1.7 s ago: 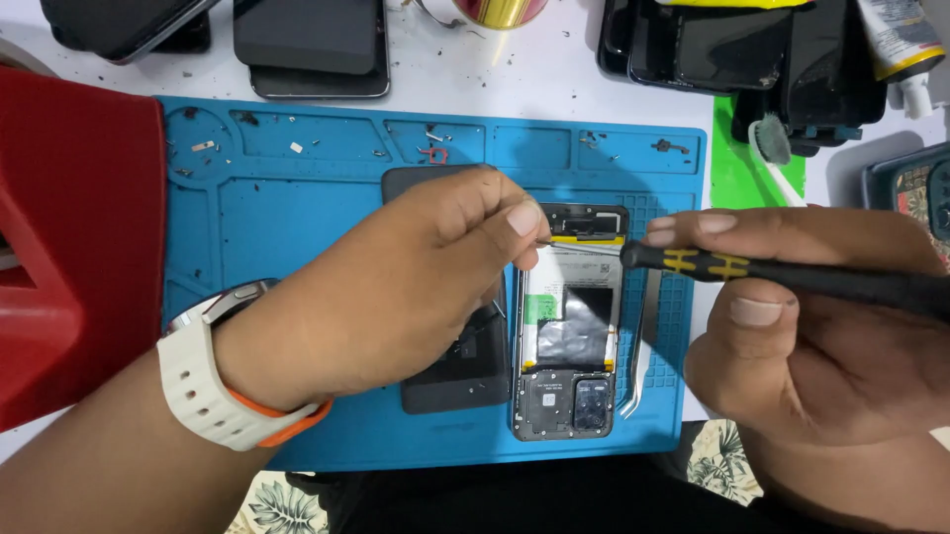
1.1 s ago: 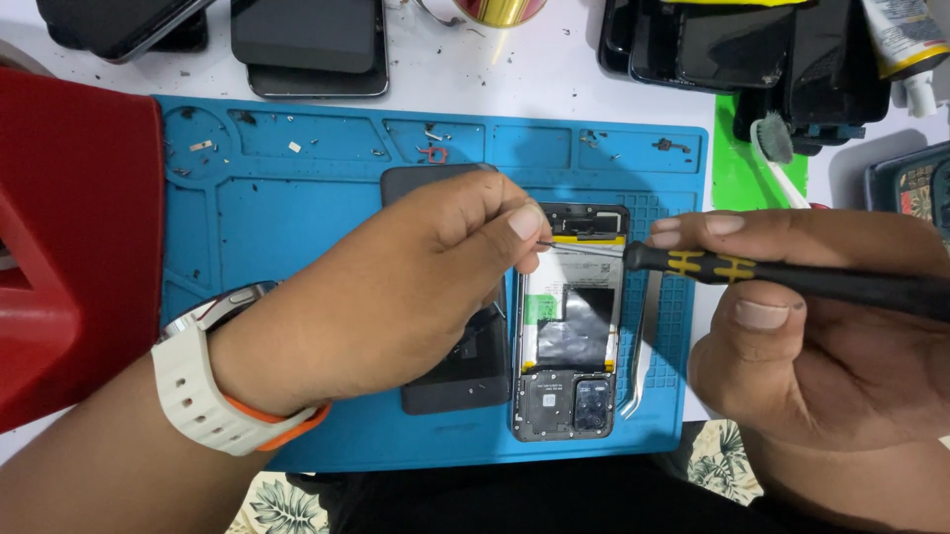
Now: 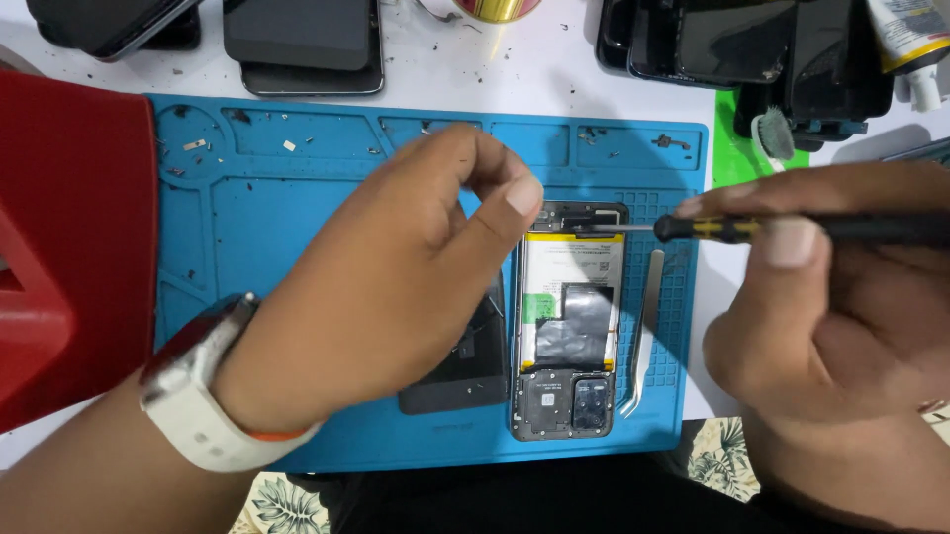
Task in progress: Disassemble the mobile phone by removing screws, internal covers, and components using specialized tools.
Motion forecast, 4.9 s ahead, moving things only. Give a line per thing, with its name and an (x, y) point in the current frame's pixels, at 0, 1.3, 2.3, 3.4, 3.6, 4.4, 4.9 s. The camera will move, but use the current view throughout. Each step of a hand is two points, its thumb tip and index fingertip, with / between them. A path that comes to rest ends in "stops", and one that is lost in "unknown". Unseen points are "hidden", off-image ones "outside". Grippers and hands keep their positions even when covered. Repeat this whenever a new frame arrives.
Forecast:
black and yellow precision screwdriver: (754, 228) (733, 222) (725, 220) (677, 225) (677, 227) (652, 243) (653, 242)
left hand: (526, 184)/(523, 214) (502, 210)/(492, 190) (460, 251)/(468, 267) (461, 255)/(465, 268) (458, 253)/(466, 270) (474, 255)/(475, 268) (474, 259)/(472, 266)
right hand: (792, 216)/(744, 199) (714, 209)/(852, 131) (706, 213)/(863, 147) (663, 228)/(781, 170) (663, 230)/(780, 174) (631, 259)/(756, 211) (631, 258)/(758, 193)

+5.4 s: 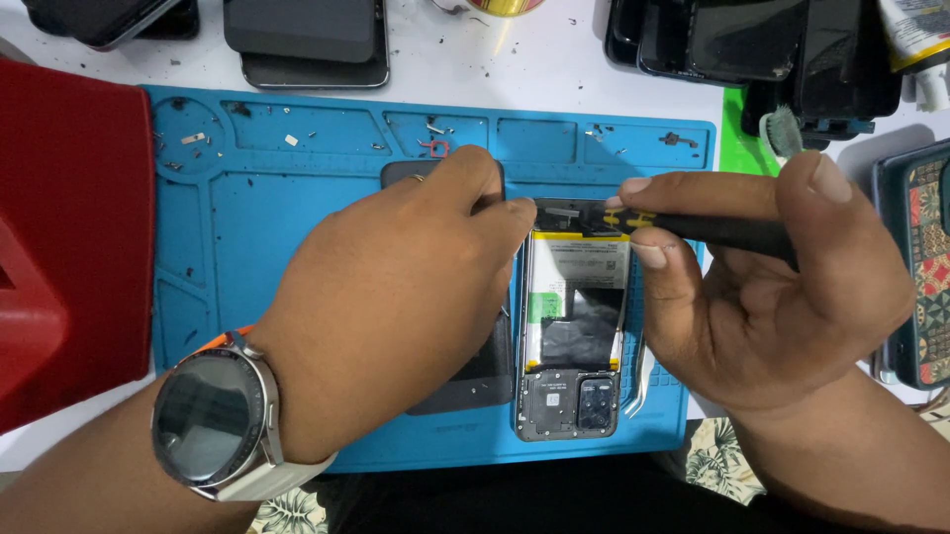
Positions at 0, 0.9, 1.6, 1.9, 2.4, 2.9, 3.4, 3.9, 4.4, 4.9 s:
black and yellow precision screwdriver: (677, 225) (676, 212) (737, 209) (752, 214) (759, 223) (757, 224) (756, 226) (725, 211) (698, 212) (681, 220)
left hand: (472, 251)/(480, 258) (471, 243)/(472, 259) (535, 239)/(515, 242) (535, 230)/(519, 240) (536, 228)/(517, 239) (538, 230)/(517, 237) (539, 233)/(515, 241) (501, 219)/(483, 248) (477, 228)/(466, 266) (483, 234)/(475, 261)
right hand: (655, 243)/(801, 165) (653, 228)/(811, 137) (715, 207)/(927, 150) (739, 213)/(890, 169) (767, 224)/(910, 169) (764, 221)/(935, 204) (761, 226)/outside (703, 210)/(923, 137) (673, 217)/(880, 150) (659, 234)/(818, 160)

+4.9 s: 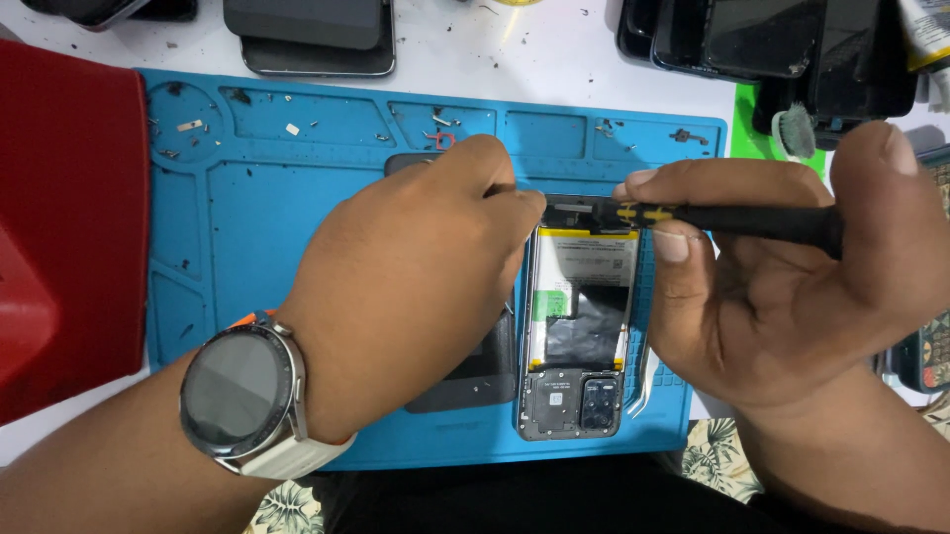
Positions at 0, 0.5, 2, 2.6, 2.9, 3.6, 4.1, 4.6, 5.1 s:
black and yellow precision screwdriver: (701, 218) (664, 219) (686, 201) (670, 208) (674, 206) (665, 212) (652, 213) (685, 192) (679, 198)
left hand: (489, 229)/(480, 256) (498, 234)/(500, 230) (423, 336)/(455, 361) (416, 345)/(459, 338) (431, 350)/(462, 362) (511, 186)/(505, 199) (537, 173)/(525, 153) (508, 166)/(531, 147) (519, 168)/(531, 145)
right hand: (674, 232)/(860, 157) (630, 243)/(743, 182) (657, 228)/(808, 107) (664, 230)/(788, 118) (658, 234)/(768, 107) (609, 232)/(694, 166) (607, 239)/(660, 157) (671, 215)/(778, 102) (639, 210)/(737, 109)

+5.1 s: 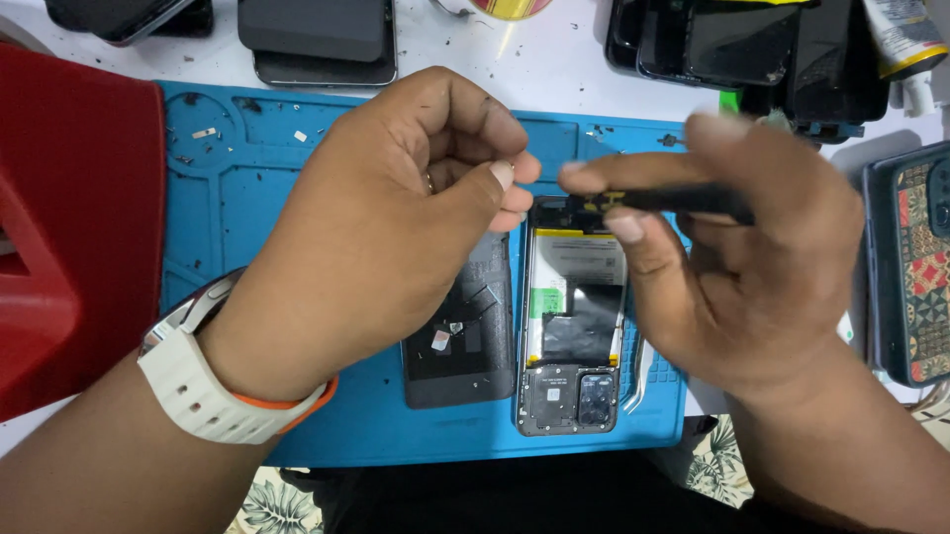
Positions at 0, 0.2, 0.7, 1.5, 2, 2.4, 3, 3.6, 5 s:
black and yellow precision screwdriver: (656, 199) (642, 212) (762, 206) (761, 207) (766, 208) (776, 173) (741, 184) (729, 179) (735, 176)
left hand: (511, 174)/(522, 153) (503, 174)/(518, 158) (520, 187)/(538, 169) (524, 194)/(544, 179) (517, 194)/(545, 176) (520, 159)/(521, 142) (493, 176)/(526, 150) (499, 177)/(529, 153) (522, 171)/(525, 144)
right hand: (622, 211)/(701, 118) (576, 241)/(671, 167) (746, 214)/(945, 171) (739, 213)/(911, 174) (750, 216)/outside (733, 162)/(735, 253) (693, 181)/(895, 66) (722, 207)/(852, 64) (724, 202)/(842, 84)

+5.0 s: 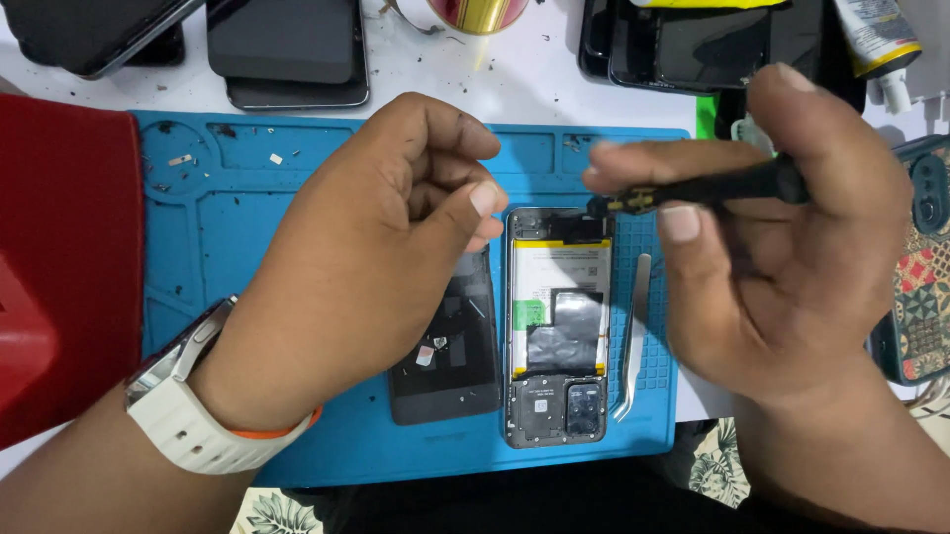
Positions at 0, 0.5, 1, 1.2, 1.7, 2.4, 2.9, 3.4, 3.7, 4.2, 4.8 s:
black and yellow precision screwdriver: (695, 190) (672, 209) (684, 212) (680, 204) (773, 224) (761, 240) (761, 235) (764, 238) (814, 166) (804, 170) (783, 173)
left hand: (488, 189)/(493, 160) (493, 192)/(501, 168) (486, 179)/(505, 179) (476, 178)/(505, 176) (504, 197)/(509, 172) (511, 208)/(522, 185) (512, 208)/(525, 189) (522, 198)/(517, 183) (492, 190)/(485, 169) (482, 204)/(473, 193) (487, 210)/(471, 198)
right hand: (688, 215)/(789, 98) (641, 224)/(712, 155) (614, 226)/(713, 173) (661, 227)/(746, 125) (723, 218)/outside (694, 234)/(938, 150) (702, 229)/(941, 157) (725, 229)/(686, 210) (834, 194)/(801, 179) (788, 203)/(847, 148) (718, 180)/(841, 66)

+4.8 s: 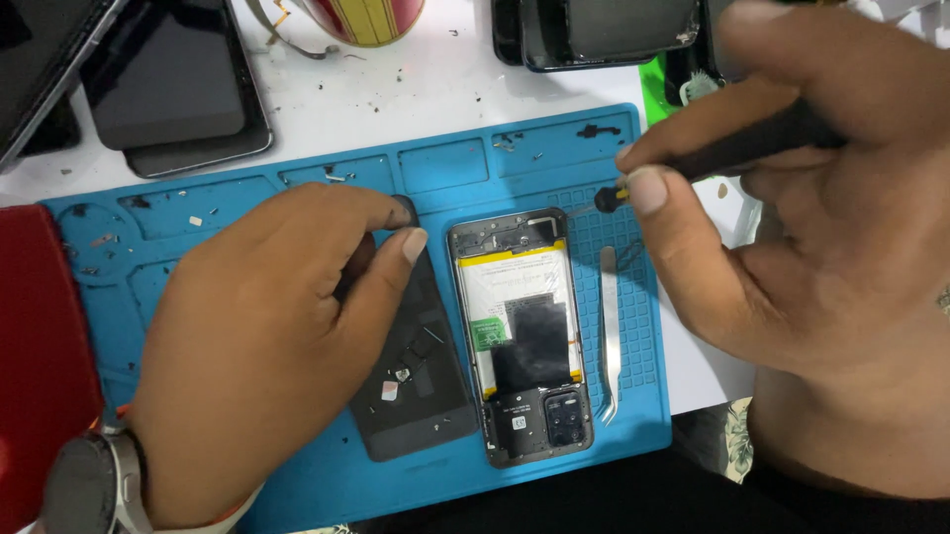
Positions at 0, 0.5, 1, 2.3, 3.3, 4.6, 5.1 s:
black and yellow precision screwdriver: (710, 159) (696, 191) (681, 168) (664, 204) (681, 176) (696, 258) (695, 277)
left hand: (407, 243)/(394, 229) (388, 244)/(378, 246) (375, 376)/(357, 381) (365, 378)/(347, 412) (438, 317)/(437, 296) (449, 302)/(470, 258) (453, 310)/(488, 259)
right hand: (644, 173)/(750, 26) (636, 201)/(635, 178) (655, 172)/(633, 191) (618, 229)/(666, 136) (671, 199)/(713, 44) (736, 253)/(657, 211) (712, 277)/(648, 232)

